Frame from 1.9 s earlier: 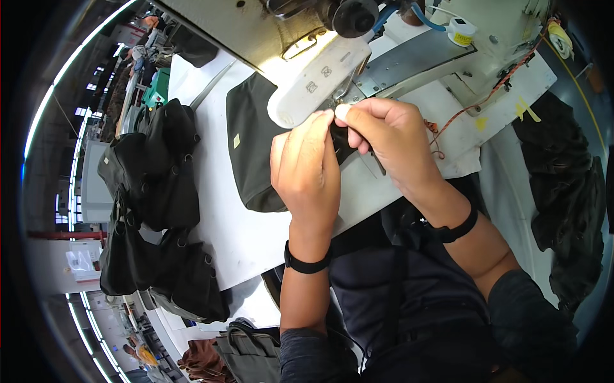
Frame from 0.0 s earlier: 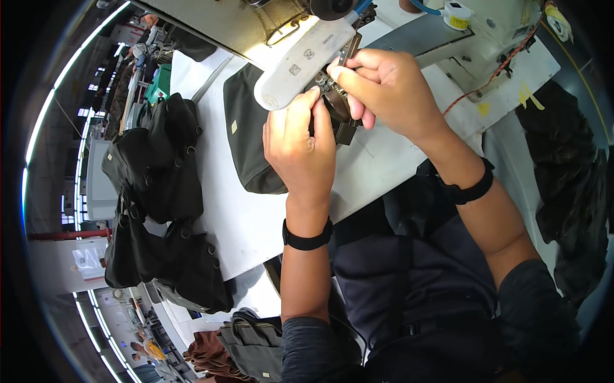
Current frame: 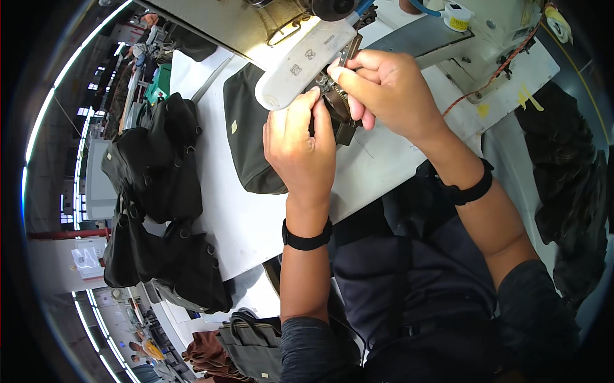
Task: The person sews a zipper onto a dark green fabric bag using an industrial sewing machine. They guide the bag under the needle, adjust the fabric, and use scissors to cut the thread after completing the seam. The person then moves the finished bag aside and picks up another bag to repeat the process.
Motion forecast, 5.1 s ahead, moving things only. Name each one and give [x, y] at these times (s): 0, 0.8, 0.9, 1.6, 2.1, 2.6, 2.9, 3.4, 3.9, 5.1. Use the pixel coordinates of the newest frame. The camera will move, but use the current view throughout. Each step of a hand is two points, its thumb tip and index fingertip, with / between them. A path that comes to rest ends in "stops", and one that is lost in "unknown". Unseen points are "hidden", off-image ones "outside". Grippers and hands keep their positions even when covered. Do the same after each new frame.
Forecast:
dark green fabric bag with zipper: [264, 129] [292, 114] [288, 119] [331, 183] [334, 181] [337, 185] [348, 189] [351, 186] [355, 188] [358, 183]
left hand: [313, 103]/[314, 93] [311, 132]/[287, 112] [300, 149]/[279, 130] [312, 103]/[304, 96] [316, 102]/[318, 95] [302, 99]/[305, 88] [301, 96]/[301, 85] [306, 106]/[303, 100] [315, 101]/[310, 88] [326, 101]/[298, 109]
right hand: [336, 71]/[337, 86] [339, 72]/[335, 82] [344, 70]/[346, 87] [336, 71]/[343, 89] [363, 114]/[366, 81] [353, 101]/[349, 83] [372, 84]/[356, 78] [366, 64]/[351, 67] [363, 62]/[357, 55] [353, 56]/[354, 53]

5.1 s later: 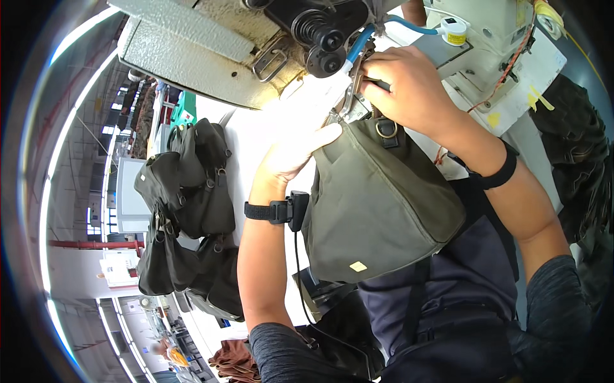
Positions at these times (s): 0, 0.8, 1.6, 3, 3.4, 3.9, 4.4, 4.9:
dark green fabric bag with zipper: [374, 201] [372, 203] [373, 203] [379, 191] [381, 192] [374, 194] [384, 187] [386, 184]
left hand: [341, 127]/[317, 137] [318, 136]/[303, 140] [348, 140]/[331, 136] [353, 127]/[321, 132] [351, 131]/[314, 139] [353, 131]/[316, 142] [355, 132]/[326, 119] [353, 133]/[341, 96]
right hand: [361, 84]/[362, 80] [389, 134]/[377, 136] [373, 142]/[358, 140] [360, 110]/[363, 98] [370, 108]/[378, 92] [377, 121]/[390, 90] [371, 100]/[370, 94] [369, 98]/[372, 99]

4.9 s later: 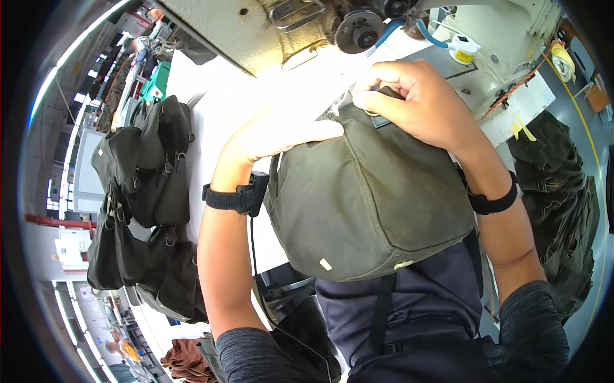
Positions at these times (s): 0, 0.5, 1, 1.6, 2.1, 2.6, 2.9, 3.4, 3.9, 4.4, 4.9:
dark green fabric bag with zipper: [365, 191] [364, 194] [366, 192] [312, 185] [298, 171] [283, 177] [283, 177] [276, 162] [282, 157] [291, 167] [286, 172]
left hand: [336, 133]/[328, 91] [336, 134]/[326, 91] [338, 132]/[306, 114] [294, 200]/[288, 141] [319, 230]/[317, 161] [330, 200]/[326, 140] [333, 192]/[325, 137] [312, 178]/[324, 125] [321, 173]/[322, 127] [332, 181]/[331, 128] [342, 181]/[335, 128]
right hand: [362, 97]/[364, 99] [362, 98]/[365, 100] [360, 96]/[363, 96] [350, 148]/[335, 142] [331, 161]/[317, 145] [347, 162]/[346, 158] [342, 152]/[332, 158] [343, 104]/[342, 130] [349, 123]/[349, 150] [358, 131]/[356, 153] [358, 136]/[348, 140]

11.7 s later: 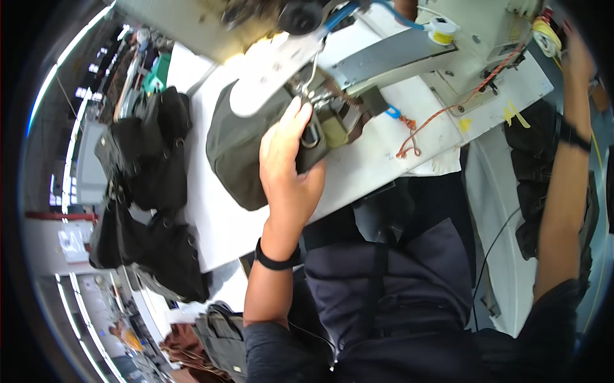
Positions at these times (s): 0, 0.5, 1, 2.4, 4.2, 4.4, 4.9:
dark green fabric bag with zipper: [264, 139] [263, 140] [267, 141] [270, 147] [261, 130] [256, 126] [266, 129]
left hand: [306, 154]/[310, 108] [304, 152]/[308, 108] [308, 158]/[305, 114] [315, 150]/[301, 127] [290, 106]/[286, 103] [287, 113]/[284, 104] [321, 157]/[309, 124]

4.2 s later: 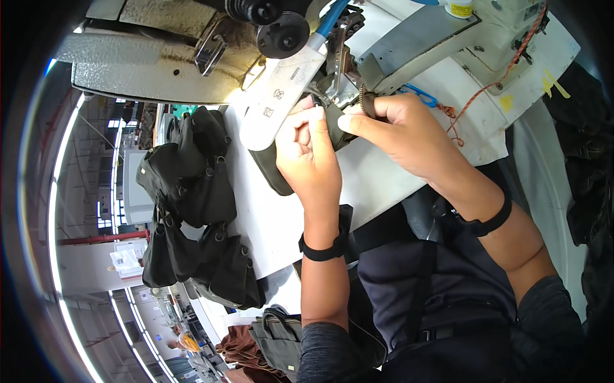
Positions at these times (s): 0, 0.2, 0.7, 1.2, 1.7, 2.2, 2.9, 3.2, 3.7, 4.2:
dark green fabric bag with zipper: [293, 144] [287, 140] [297, 142] [299, 146] [298, 142] [297, 140] [289, 129] [283, 121] [287, 133] [289, 131]
left hand: [318, 114]/[314, 111] [316, 121]/[311, 112] [361, 161]/[340, 131] [344, 160]/[340, 124] [349, 159]/[331, 120] [344, 154]/[338, 119] [335, 149]/[336, 111] [325, 141]/[333, 114] [335, 151]/[338, 115] [335, 150]/[339, 113]
right hand: [348, 124]/[361, 137] [354, 134]/[356, 134] [353, 134]/[342, 125] [358, 143]/[358, 146] [356, 132]/[354, 137] [352, 117]/[346, 129] [366, 96]/[380, 111] [349, 74]/[352, 89] [360, 118]/[350, 99] [361, 114]/[350, 96]

